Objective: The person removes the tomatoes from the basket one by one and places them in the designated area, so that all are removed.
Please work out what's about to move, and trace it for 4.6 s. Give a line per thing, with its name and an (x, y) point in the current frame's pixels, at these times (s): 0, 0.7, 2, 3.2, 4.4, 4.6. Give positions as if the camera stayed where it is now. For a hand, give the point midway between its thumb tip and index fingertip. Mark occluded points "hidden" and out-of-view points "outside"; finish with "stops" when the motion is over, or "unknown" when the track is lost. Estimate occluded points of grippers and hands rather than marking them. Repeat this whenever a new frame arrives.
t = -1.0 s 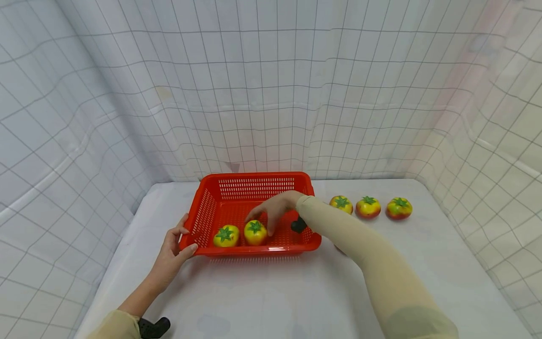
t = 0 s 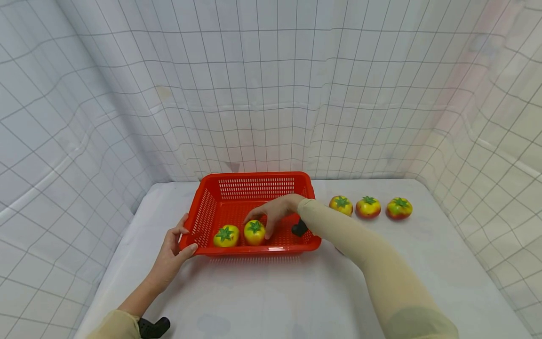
yellow-red tomato with green stem: (254, 232) (254, 232) (270, 202) (306, 194) (345, 206) (349, 209)
right hand: (246, 231) (246, 232) (264, 201) (299, 194) (338, 205) (343, 207)

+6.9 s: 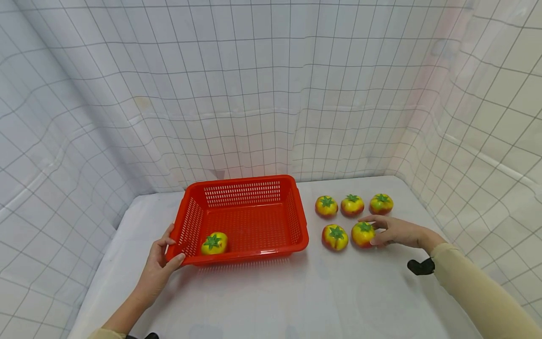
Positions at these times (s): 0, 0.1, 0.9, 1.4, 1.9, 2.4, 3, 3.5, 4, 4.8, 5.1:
right hand: (356, 232) (356, 231) (358, 231) (358, 231) (362, 231) (371, 226) (363, 215) (346, 206) (320, 200) (277, 199) (265, 199)

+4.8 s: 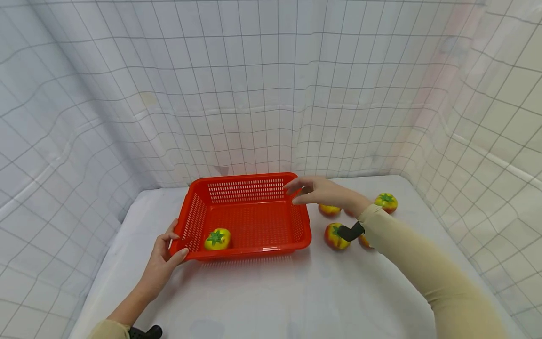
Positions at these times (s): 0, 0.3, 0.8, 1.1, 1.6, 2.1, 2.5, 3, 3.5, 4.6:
right hand: (281, 197) (269, 196) (246, 199) (232, 206) (218, 217) (214, 224) (213, 229) (211, 236) (209, 241) (210, 242)

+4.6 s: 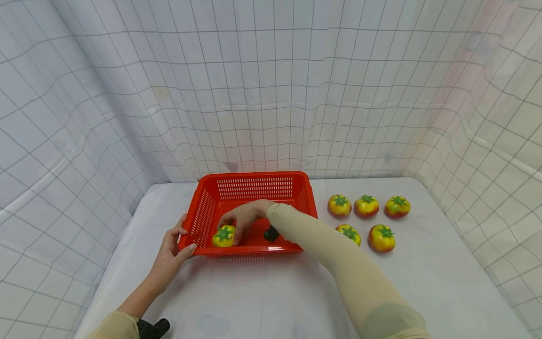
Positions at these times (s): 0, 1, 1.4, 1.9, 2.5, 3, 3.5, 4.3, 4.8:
yellow-red tomato with green stem: (225, 237) (231, 217) (234, 209) (248, 205) (278, 200) (306, 198) (336, 201) (378, 209) (401, 214)
right hand: (218, 238) (224, 218) (228, 209) (243, 205) (271, 199) (298, 197) (326, 200) (370, 208) (392, 214)

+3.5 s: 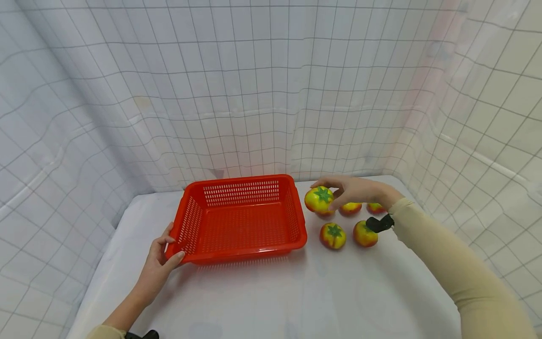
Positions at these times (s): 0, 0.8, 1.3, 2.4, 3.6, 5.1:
yellow-red tomato with green stem: (319, 200) (359, 206) (380, 209) (392, 221) (392, 227) (391, 229)
right hand: (311, 200) (352, 205) (372, 209) (385, 221) (384, 226) (386, 226)

